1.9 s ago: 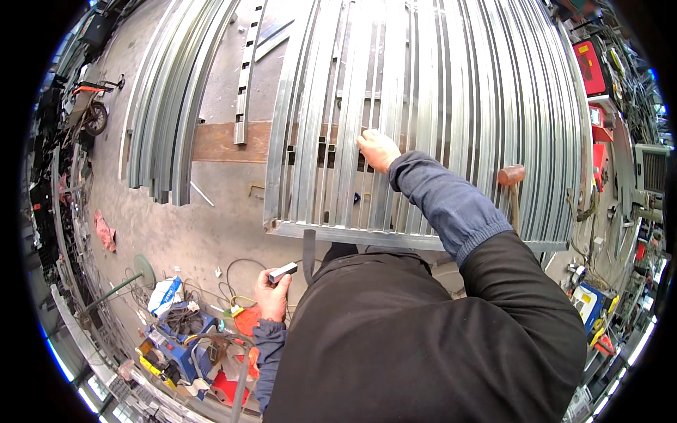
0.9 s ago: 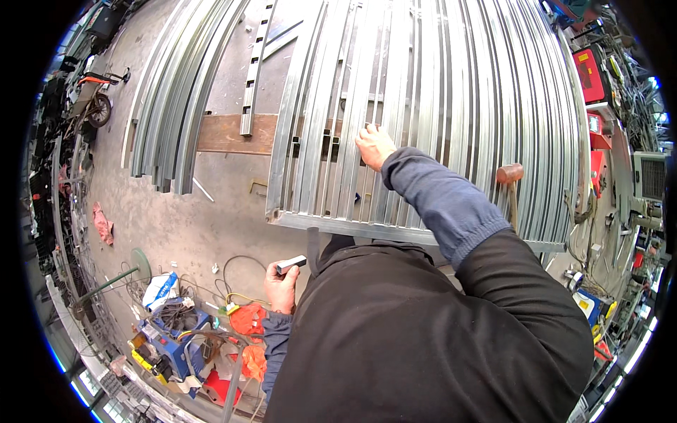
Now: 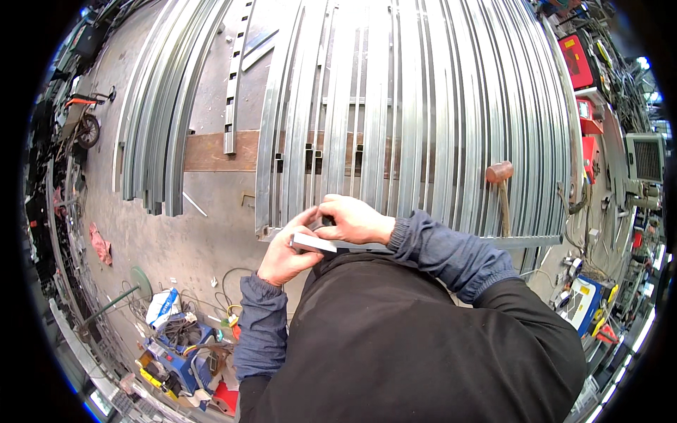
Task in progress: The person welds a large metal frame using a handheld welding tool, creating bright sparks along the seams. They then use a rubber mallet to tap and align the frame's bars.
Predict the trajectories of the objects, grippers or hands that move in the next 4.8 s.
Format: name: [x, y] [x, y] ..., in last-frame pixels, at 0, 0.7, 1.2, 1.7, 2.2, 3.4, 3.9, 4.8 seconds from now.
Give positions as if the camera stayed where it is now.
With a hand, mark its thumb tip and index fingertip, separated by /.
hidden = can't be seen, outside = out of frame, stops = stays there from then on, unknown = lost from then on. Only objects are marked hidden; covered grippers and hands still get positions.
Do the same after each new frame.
T-shaped pair of short metal tubes: [313, 244] [269, 250] [272, 234] [268, 251] [264, 237] [254, 235] [248, 245] [296, 228]
bunch of short square metal tubes: hidden [359, 144] [304, 220] [301, 220] [299, 220] [275, 228] [268, 242] [321, 234]
left hand: [316, 256]/[314, 243] [285, 264]/[264, 229] [286, 248]/[286, 212] [274, 267]/[273, 228] [274, 250]/[274, 220] [267, 249]/[266, 213] [260, 257]/[260, 223] [316, 243]/[323, 209]
right hand: [319, 235]/[325, 219] [360, 147]/[363, 140] [301, 233]/[304, 215] [322, 162]/[326, 146] [300, 222]/[305, 212] [271, 235]/[284, 224] [286, 167]/[286, 148] [318, 233]/[329, 225]

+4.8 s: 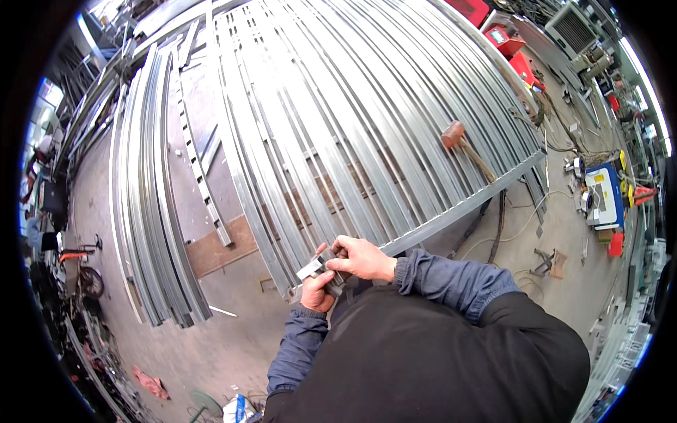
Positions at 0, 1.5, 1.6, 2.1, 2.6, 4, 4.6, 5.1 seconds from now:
T-shaped pair of short metal tubes: [311, 271] [447, 241] [452, 242] [462, 238] [355, 299] [382, 244] [377, 209] hidden
bunch of short square metal tubes: [333, 264] [457, 238] [462, 239] [474, 244] [494, 273] [505, 239] [501, 246] [499, 249]
left hand: [333, 273]/[326, 246] [454, 261]/[458, 249] [459, 261]/[462, 249] [473, 257]/[463, 227] [366, 302]/[361, 304] [389, 249]/[386, 251] [382, 220]/[374, 216] [379, 222]/[375, 215]
right hand: [329, 264]/[336, 254] [453, 253]/[446, 220] [457, 253]/[449, 222] [480, 254]/[468, 227] [496, 274]/[488, 259] [505, 240]/[498, 230] [501, 246]/[495, 246] [499, 248]/[493, 248]

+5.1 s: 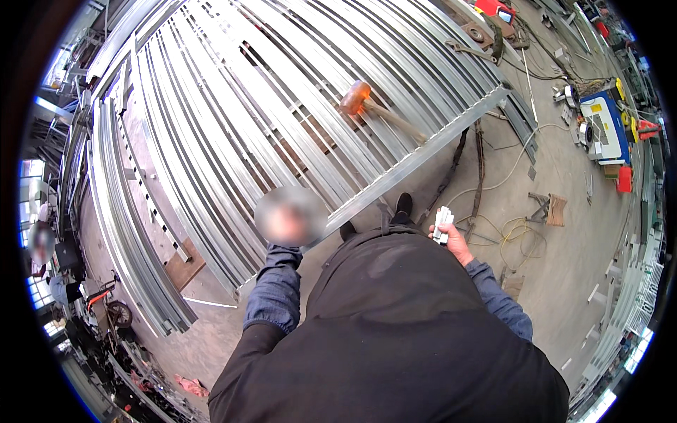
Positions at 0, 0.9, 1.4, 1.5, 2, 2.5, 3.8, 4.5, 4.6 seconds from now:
bunch of short square metal tubes: [442, 224] [436, 215] [436, 203] [439, 204] [436, 203] [432, 202] [461, 192] [469, 189] [469, 189]
left hand: [298, 214]/[293, 208] [302, 178]/[299, 164] unknown
right hand: [441, 224]/[435, 223] [433, 209]/[430, 204] [435, 199]/[429, 195] [438, 200]/[435, 196] [435, 199]/[430, 194] [430, 199]/[428, 193] [462, 190]/[457, 188] [467, 188]/[462, 181] [466, 188]/[462, 181]

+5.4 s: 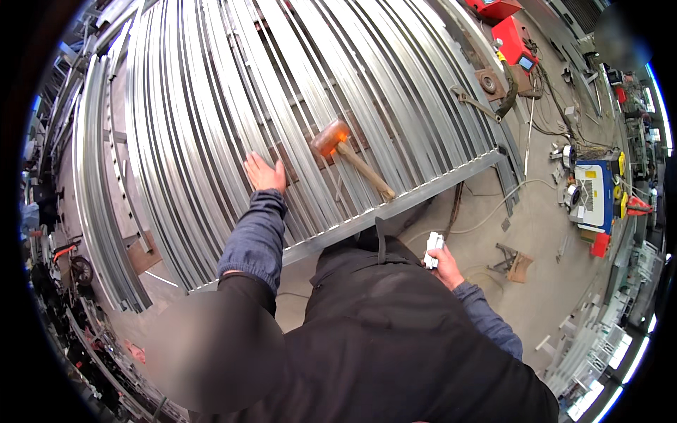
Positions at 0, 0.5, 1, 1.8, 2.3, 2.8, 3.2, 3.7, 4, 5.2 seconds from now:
bunch of short square metal tubes: [433, 250] [414, 137] [375, 89] [382, 85] [389, 81] [379, 88] [377, 91] [376, 92] [374, 93] [369, 92]
right hand: [429, 251]/[430, 239] [409, 151]/[415, 126] [376, 100]/[372, 69] [380, 95]/[381, 68] [385, 92]/[386, 66] [380, 95]/[379, 69] [378, 98]/[377, 72] [377, 100]/[376, 72] [377, 102]/[375, 74] [370, 103]/[370, 73]

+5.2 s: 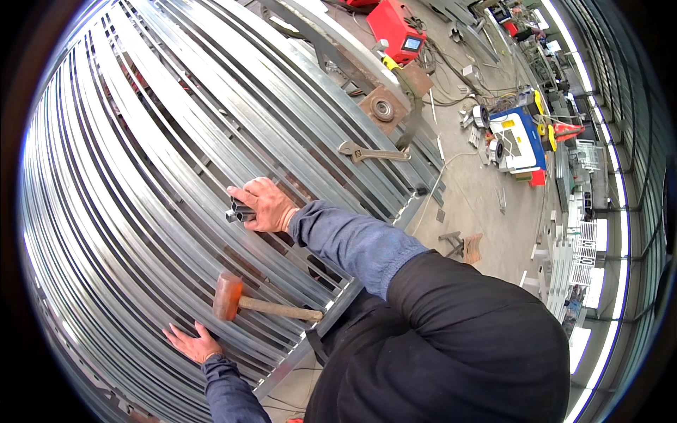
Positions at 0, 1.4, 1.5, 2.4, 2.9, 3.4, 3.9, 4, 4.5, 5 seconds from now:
bunch of short square metal tubes: [240, 210] [247, 203] [249, 201] [252, 192] stops
left hand: [195, 325]/[169, 324] [204, 320]/[175, 322] [204, 318]/[174, 320] [205, 313]/[175, 317] stops
right hand: [248, 220]/[230, 189] [255, 207]/[236, 181] [256, 206]/[239, 179] [256, 195]/[240, 173] [256, 196]/[241, 172] [257, 195]/[240, 171] [255, 191]/[240, 168] [255, 192]/[241, 167] [253, 192]/[240, 168] [259, 191]/[242, 170]

